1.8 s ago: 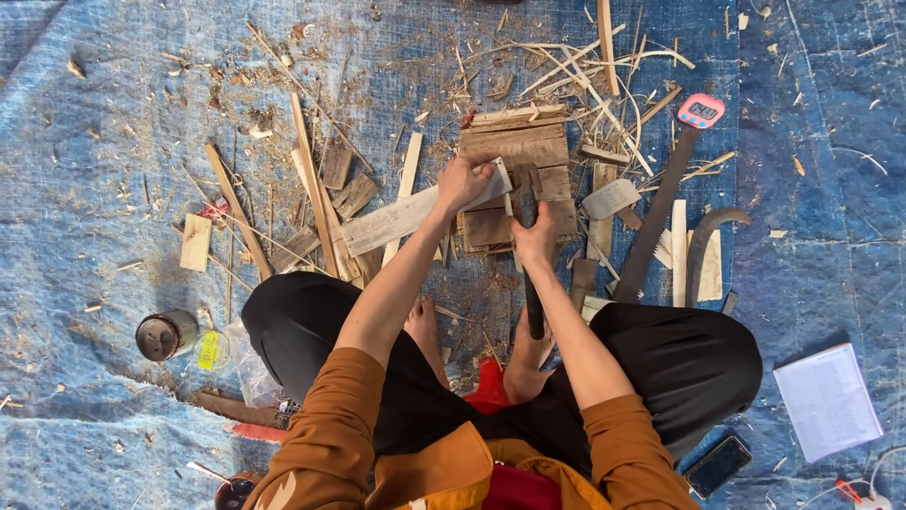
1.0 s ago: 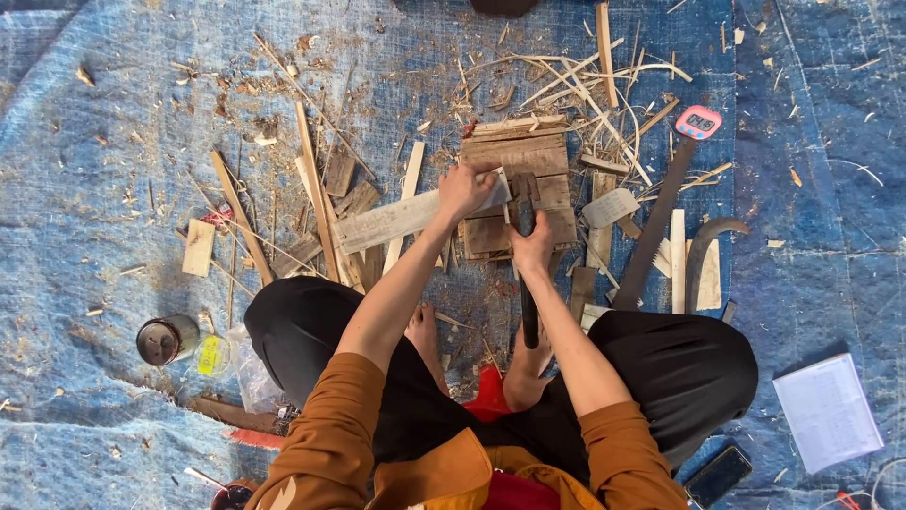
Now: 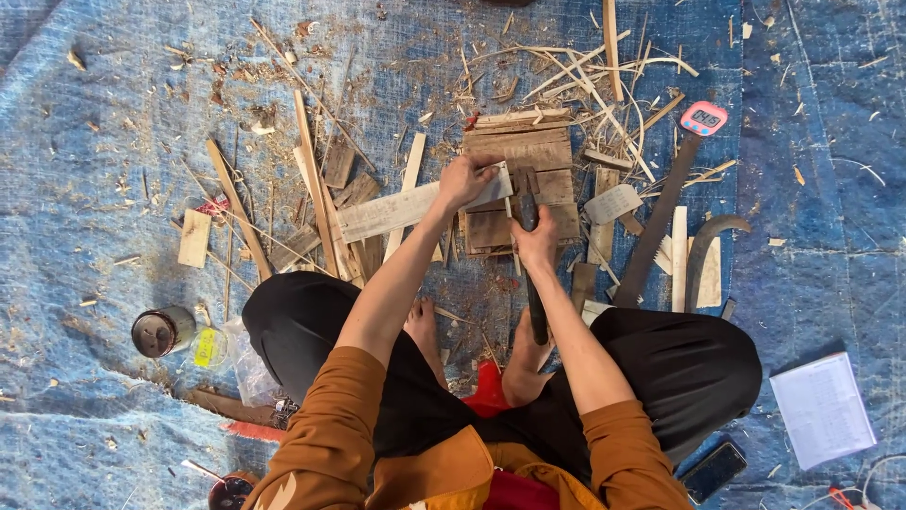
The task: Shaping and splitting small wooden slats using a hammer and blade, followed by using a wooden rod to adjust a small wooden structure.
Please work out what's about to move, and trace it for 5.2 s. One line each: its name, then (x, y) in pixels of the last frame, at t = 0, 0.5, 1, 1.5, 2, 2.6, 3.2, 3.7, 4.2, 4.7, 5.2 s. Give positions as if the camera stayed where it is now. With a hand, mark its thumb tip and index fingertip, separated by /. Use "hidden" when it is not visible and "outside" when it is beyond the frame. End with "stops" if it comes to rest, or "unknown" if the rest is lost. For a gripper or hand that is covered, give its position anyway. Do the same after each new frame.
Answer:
claw hammer: (532, 238) (541, 213) (535, 222) (534, 227) (532, 221) (530, 226) (533, 222) (543, 222) (567, 238) (568, 234) (568, 220)
wide pale slat with attached crosspiece: (418, 205) (419, 204) (419, 206) (419, 208) (420, 204) (418, 204) (419, 203) (422, 201) (426, 193) (401, 186) (394, 170)
short pale wooden slat: (511, 221) (511, 221) (511, 221) (511, 221) (511, 221) (511, 221) (511, 221) (511, 221) (511, 221) (511, 221) (480, 224)
left hand: (493, 170)/(501, 161) (495, 174)/(501, 165) (495, 175)/(501, 166) (496, 174)/(503, 165) (496, 172)/(501, 164) (496, 172)/(500, 165) (496, 172)/(501, 164) (498, 167)/(504, 159) (473, 157)/(481, 149) (447, 150)/(457, 149) (461, 138)/(464, 142)
right hand: (516, 217)/(526, 216) (523, 188)/(550, 160) (514, 194)/(537, 164) (511, 195)/(536, 172) (511, 192)/(532, 165) (510, 197)/(530, 166) (516, 194)/(537, 166) (527, 192)/(550, 168) (548, 213)/(551, 177) (540, 207)/(551, 182) (493, 232)/(513, 203)

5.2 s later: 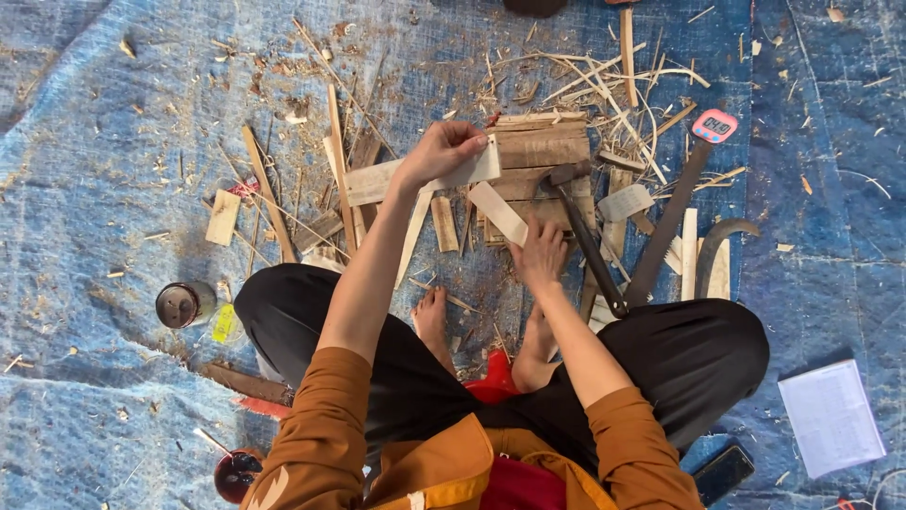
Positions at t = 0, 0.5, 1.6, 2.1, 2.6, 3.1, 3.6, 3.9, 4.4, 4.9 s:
claw hammer: (582, 232) (582, 232) (618, 174) (600, 205) (615, 200) (614, 201) (600, 214) (598, 228) (588, 229) (610, 252)
wide pale slat with attached crosspiece: (420, 171) (470, 148) (482, 151) (482, 160) (515, 162) (512, 162) (482, 165) (444, 171) (444, 157) (430, 168)
short pale wooden slat: (504, 217) (523, 207) (514, 229) stops
left hand: (485, 143)/(488, 147) (497, 99)/(504, 99) (502, 78)/(504, 80) (527, 122)/(522, 129) (544, 150)/(566, 109) (542, 154)/(563, 112) (520, 151)/(549, 116) (481, 170)/(519, 141) (495, 148)/(505, 130) (459, 137)/(456, 136)
right hand: (509, 242)/(530, 215) (520, 222)/(534, 201) (602, 194)/(615, 164) (585, 210)/(588, 172) (602, 199)/(616, 164) (600, 194)/(609, 161) (583, 206)/(583, 186) (578, 225)/(573, 200) (569, 210)/(559, 207) (592, 230)/(582, 219)

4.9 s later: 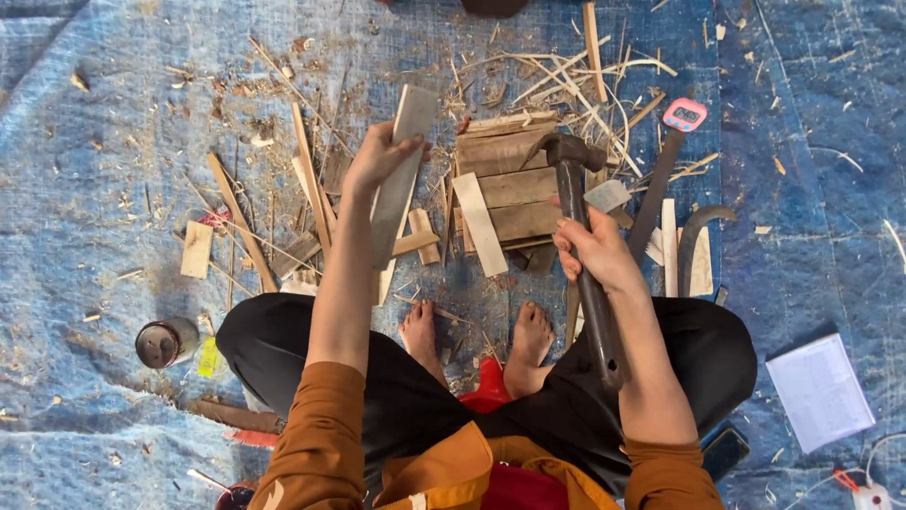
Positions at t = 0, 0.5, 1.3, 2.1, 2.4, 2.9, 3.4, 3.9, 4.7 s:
claw hammer: (579, 241) (633, 237) (625, 223) (579, 204) (579, 198) (583, 197) (577, 199) stops
wide pale slat with attached crosspiece: (398, 173) (387, 158) stops
short pale wooden slat: (480, 224) (499, 246) (438, 255) stops
left hand: (424, 139)/(421, 138) (503, 195)/(505, 192) (528, 288)/(529, 256) (531, 271)/(531, 266) (534, 270)/(532, 263) (528, 256)/(530, 263) (532, 272)/(529, 278) (415, 263)/(429, 230) (338, 205)/(338, 204)
right hand: (561, 221)/(550, 211) (609, 210)/(600, 197) (599, 203)/(595, 198) (564, 204)/(571, 183) (565, 202)/(573, 178) (563, 211)/(581, 177) (560, 212)/(581, 176) (552, 215)/(568, 185) (552, 222)/(575, 180)

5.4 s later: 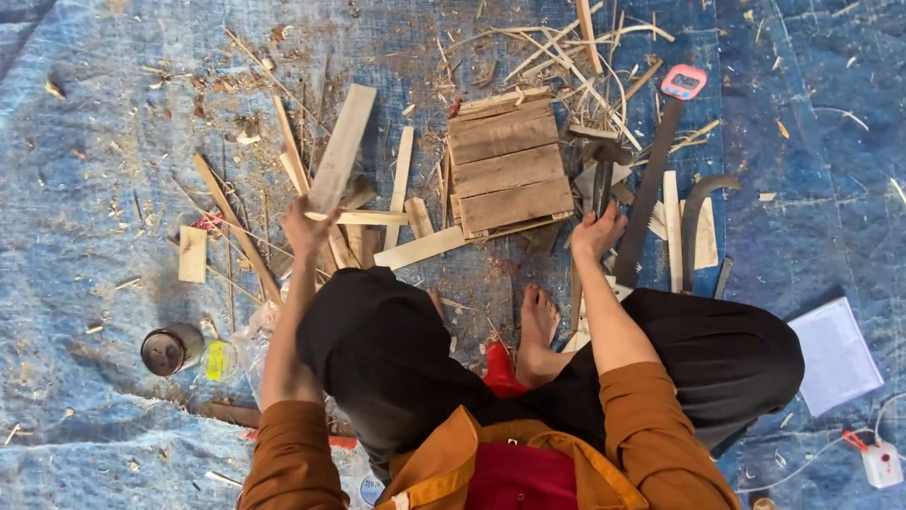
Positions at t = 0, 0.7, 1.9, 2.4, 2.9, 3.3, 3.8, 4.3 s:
claw hammer: (600, 210) (586, 279) stops
wide pale slat with attached crosspiece: (340, 149) (319, 109) (325, 128) stops
curved billhook with wrapped handle: (688, 244) (688, 244) (682, 261) (601, 236) (599, 236) (800, 231) (579, 233) (540, 243)
long narrow wooden strip: (297, 173) (297, 173) (297, 173) (297, 173) (296, 185) (63, 193) (454, 47) (406, 114)
left hand: (348, 211)/(311, 194) (315, 155)/(287, 156) (379, 247)/(369, 234) (334, 230)/(316, 229) (321, 235)/(305, 229) (109, 169)/(81, 156) (467, 125)/(469, 107) (427, 76)/(427, 51)
right hand: (596, 209)/(611, 199) (636, 174)/(639, 169) (666, 279)/(671, 281) (598, 249)/(596, 231) (602, 249)/(598, 229) (762, 213)/(765, 146) (568, 195)/(535, 190) (522, 216)/(521, 161)

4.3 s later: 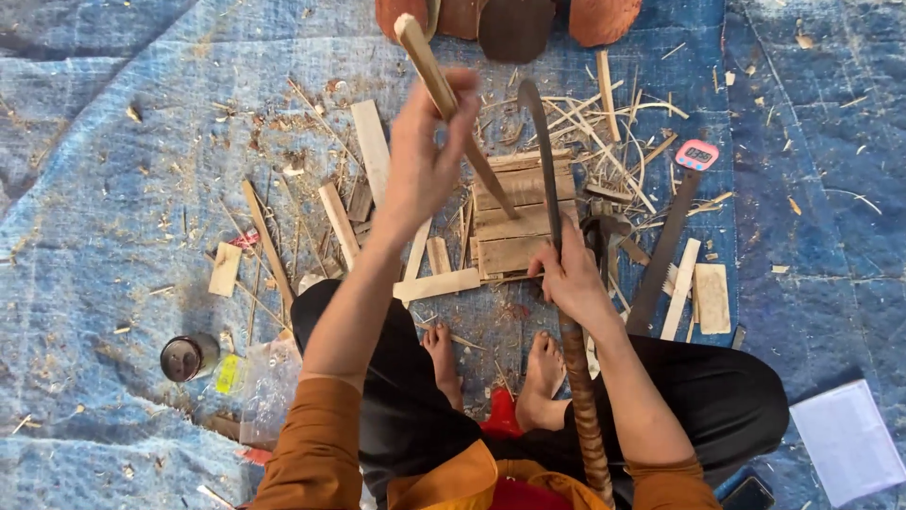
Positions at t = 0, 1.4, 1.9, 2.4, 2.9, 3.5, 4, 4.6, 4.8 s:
curved billhook with wrapped handle: (561, 262) (538, 261) (525, 262) (531, 258) (536, 263) (553, 271) (549, 271) (524, 251) (518, 255)
long narrow wooden strip: (456, 120) (500, 115) (472, 112) (475, 109) (490, 116) (495, 132) (511, 132) (491, 124) (486, 135)
left hand: (473, 105)/(476, 83) (506, 51)/(480, 53) (464, 55)/(441, 70) (473, 61)/(467, 54) (484, 64)/(457, 82) (519, 71)/(504, 76) (515, 61)/(510, 49) (472, 30)/(482, 31) (467, 38)/(469, 30)
right hand: (544, 249)/(545, 202) (524, 247)/(529, 186) (512, 253)/(518, 198) (515, 255)/(518, 187) (520, 260)/(528, 191) (536, 276)/(548, 206) (538, 266)/(548, 202) (513, 244)/(512, 182) (503, 245)/(506, 182)

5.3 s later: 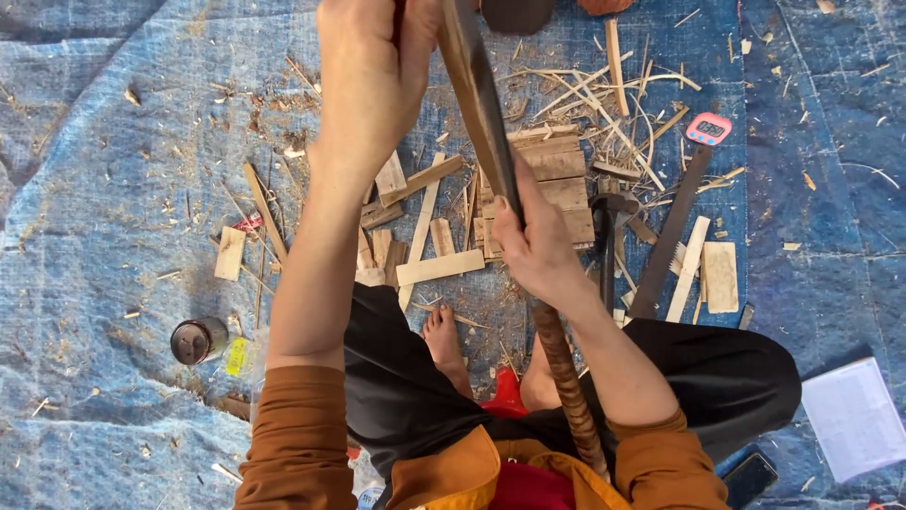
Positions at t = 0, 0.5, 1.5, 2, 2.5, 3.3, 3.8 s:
curved billhook with wrapped handle: (520, 224) (542, 234) (532, 253) (545, 248) (547, 252) (541, 253) (545, 246)
long narrow wooden strip: (467, 92) (443, 92) (462, 91) (478, 98) (477, 96) (489, 102) (490, 102)
left hand: outside outside/(423, 1) (438, 30)/outside (465, 43)/outside (468, 42)/outside (483, 48)/outside (480, 46)/outside
right hand: (502, 208)/(502, 139) (528, 226)/(529, 182) (521, 252)/(524, 200) (527, 245)/(533, 181) (527, 250)/(540, 177) (524, 257)/(528, 198) (533, 249)/(536, 195)

